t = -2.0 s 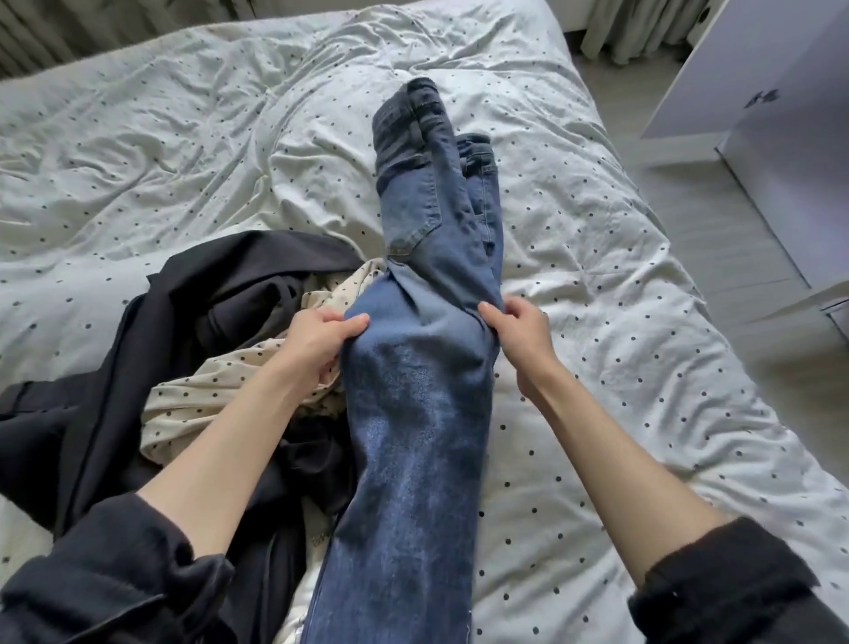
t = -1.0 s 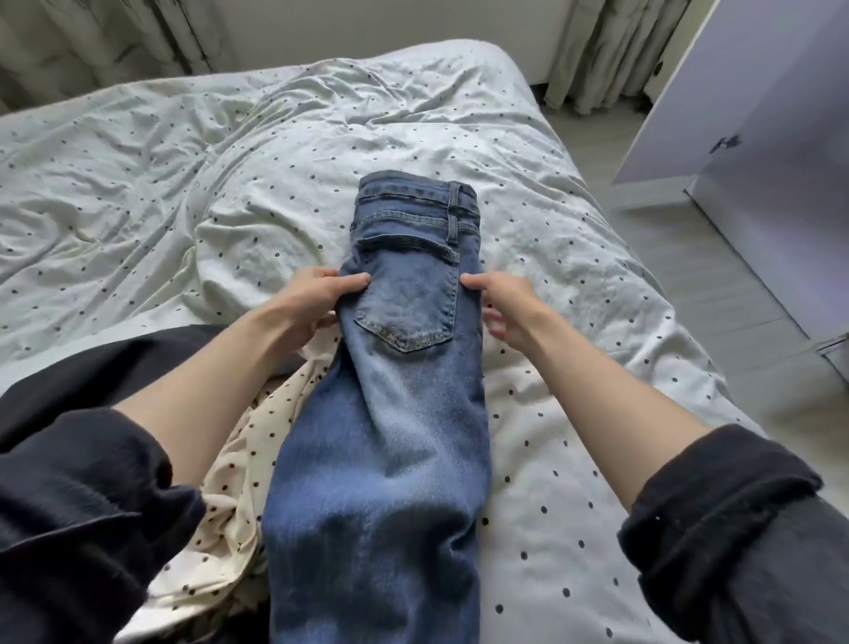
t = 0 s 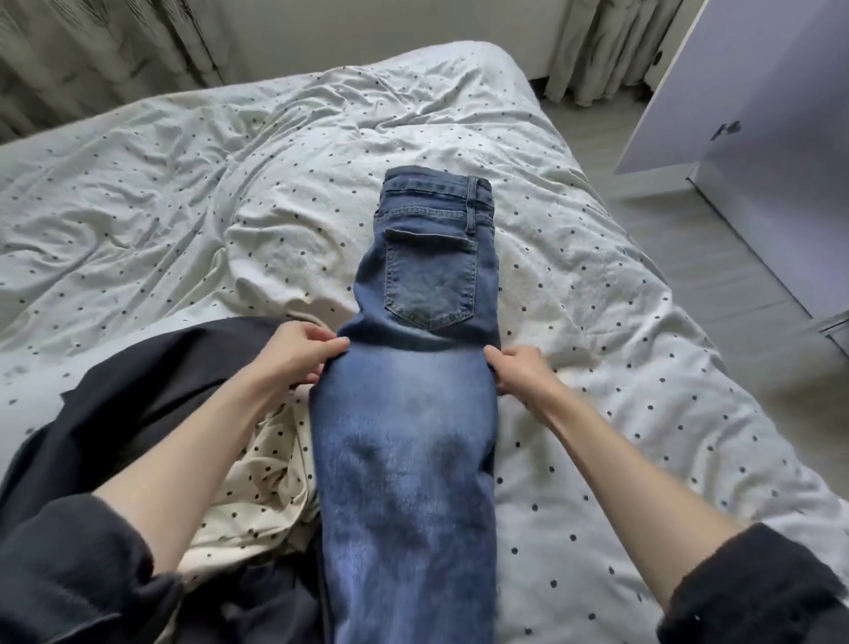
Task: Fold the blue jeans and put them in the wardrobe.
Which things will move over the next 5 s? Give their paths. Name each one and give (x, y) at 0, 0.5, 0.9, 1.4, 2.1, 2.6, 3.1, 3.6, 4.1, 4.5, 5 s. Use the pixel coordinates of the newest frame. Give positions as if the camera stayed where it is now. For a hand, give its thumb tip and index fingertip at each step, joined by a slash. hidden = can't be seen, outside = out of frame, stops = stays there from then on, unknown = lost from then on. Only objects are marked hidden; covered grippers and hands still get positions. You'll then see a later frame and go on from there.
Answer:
blue jeans: (406, 451) (407, 542) (407, 620) outside outside outside outside outside outside outside outside
left hand: (349, 341)/(346, 348) (344, 574)/(336, 543) outside outside outside outside unknown
right hand: (483, 350)/(481, 370) (459, 635)/outside outside outside outside outside unknown

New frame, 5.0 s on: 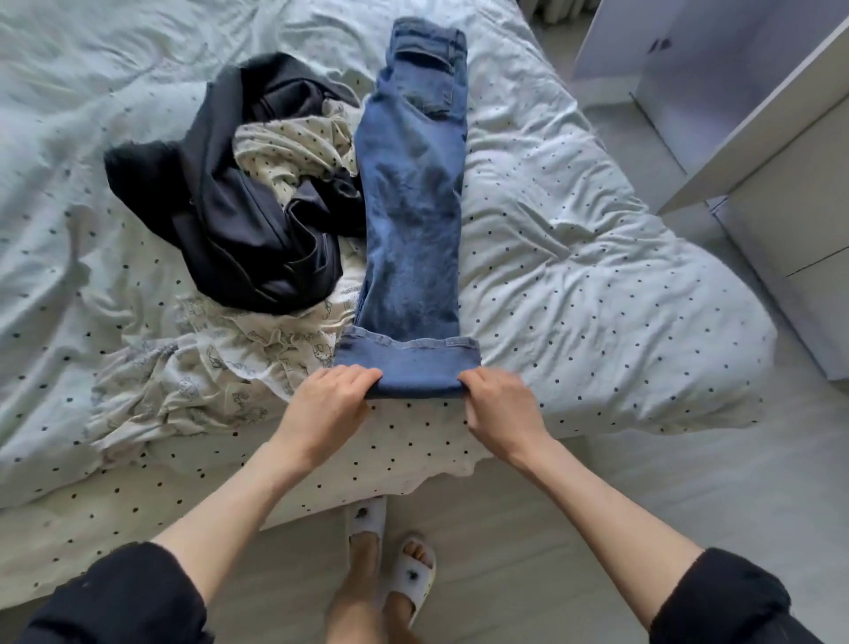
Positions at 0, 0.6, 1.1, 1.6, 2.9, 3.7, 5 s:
blue jeans: (414, 212) (412, 180) (411, 190) (430, 169) (433, 195) (448, 220) (445, 226)
left hand: (353, 402)/(370, 384) (383, 353)/(390, 297) (378, 311)/(392, 294) (411, 319)/(419, 311) (407, 275)/(414, 263) (422, 310)/(427, 302) (423, 295)/(431, 266)
right hand: (472, 389)/(462, 380) (463, 242)/(465, 222) (449, 340)/(441, 301) (482, 316)/(471, 304) (469, 284)/(457, 273) (504, 309)/(514, 299) (486, 285)/(471, 273)

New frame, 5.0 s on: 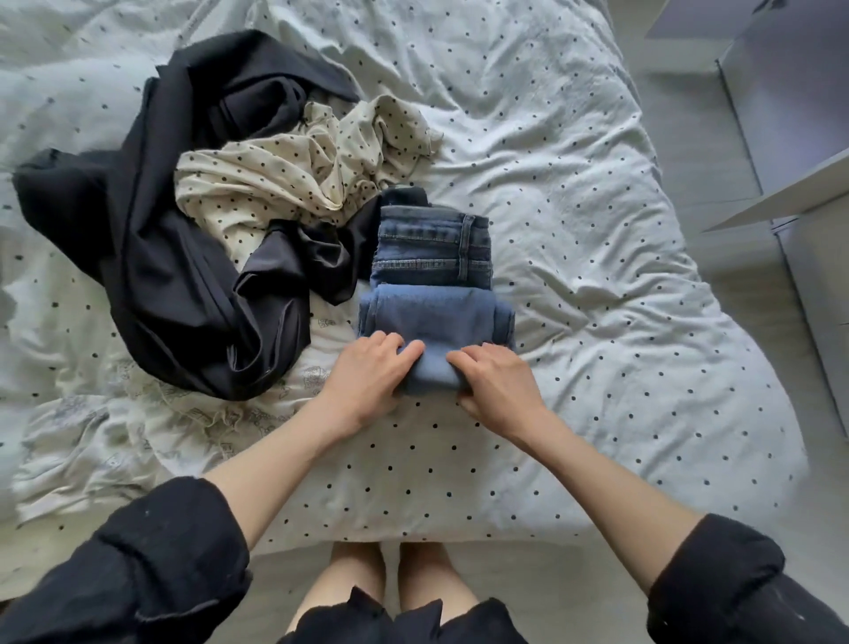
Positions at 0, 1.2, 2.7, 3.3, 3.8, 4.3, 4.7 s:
blue jeans: (434, 303) (428, 266) (423, 271) (442, 300) (486, 348) (554, 370) outside
left hand: (393, 388)/(409, 349) (423, 263)/(408, 228) (363, 261)/(339, 256) (388, 289)/(390, 309) (443, 330)/(441, 352) (500, 343)/(495, 359) outside/(789, 409)
right hand: (470, 389)/(456, 365) (440, 263)/(447, 235) (471, 280)/(471, 280) (493, 300)/(483, 313) (535, 359)/(522, 370) (625, 398)/(594, 398) outside

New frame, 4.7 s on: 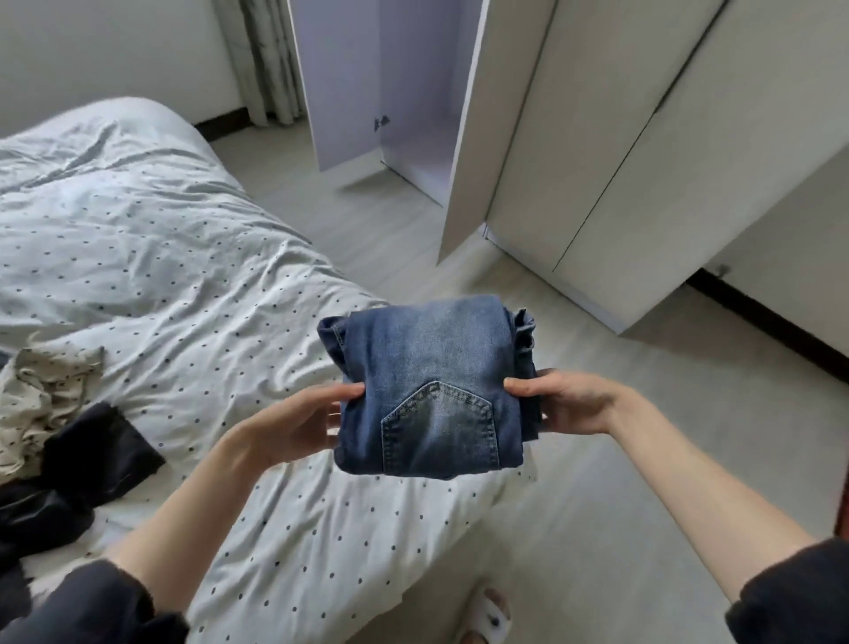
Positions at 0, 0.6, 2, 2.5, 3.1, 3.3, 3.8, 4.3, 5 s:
blue jeans: (431, 388) (636, 236) outside outside outside outside outside outside outside
left hand: (368, 400)/(379, 398) (609, 232)/(597, 247) outside outside outside outside outside outside outside
right hand: (502, 391)/(489, 398) (739, 220)/(701, 240) outside outside outside outside outside outside outside

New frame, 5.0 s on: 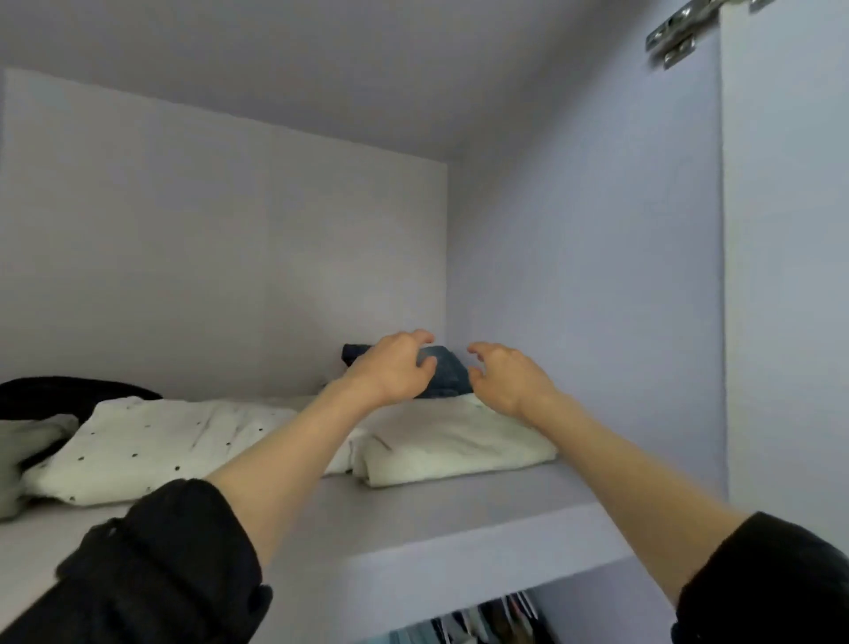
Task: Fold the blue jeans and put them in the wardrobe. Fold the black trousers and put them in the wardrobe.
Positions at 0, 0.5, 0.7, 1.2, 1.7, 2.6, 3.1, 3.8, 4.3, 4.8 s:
left hand: (430, 355)/(430, 333) outside unknown
right hand: (472, 365)/(469, 348) outside unknown

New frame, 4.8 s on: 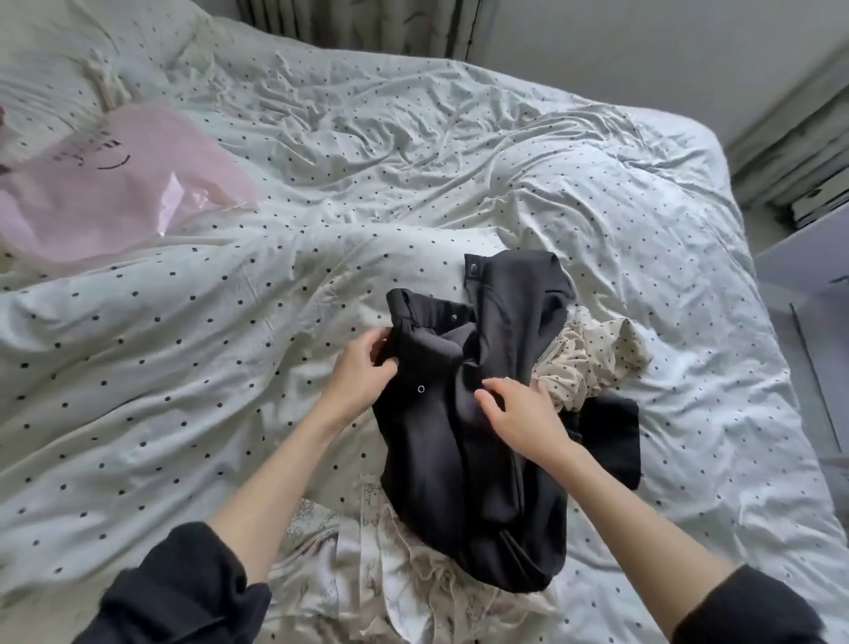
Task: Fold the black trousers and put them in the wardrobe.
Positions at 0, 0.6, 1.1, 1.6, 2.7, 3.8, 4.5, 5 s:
black trousers: (471, 418) (447, 439) (430, 423) (398, 411) (400, 421) (775, 485) (768, 501) (801, 558)
left hand: (392, 361)/(403, 335) (306, 401)/(317, 395) (292, 307)/(287, 293) (225, 344)/(227, 330) (231, 367)/(244, 371) (495, 99)/(420, 110) (707, 192)/(647, 178) (847, 273)/(840, 241)
right hand: (477, 388)/(481, 378) (415, 388)/(409, 366) (441, 331)/(433, 310) (405, 266)/(413, 254) (428, 291)/(420, 298) outside outside outside

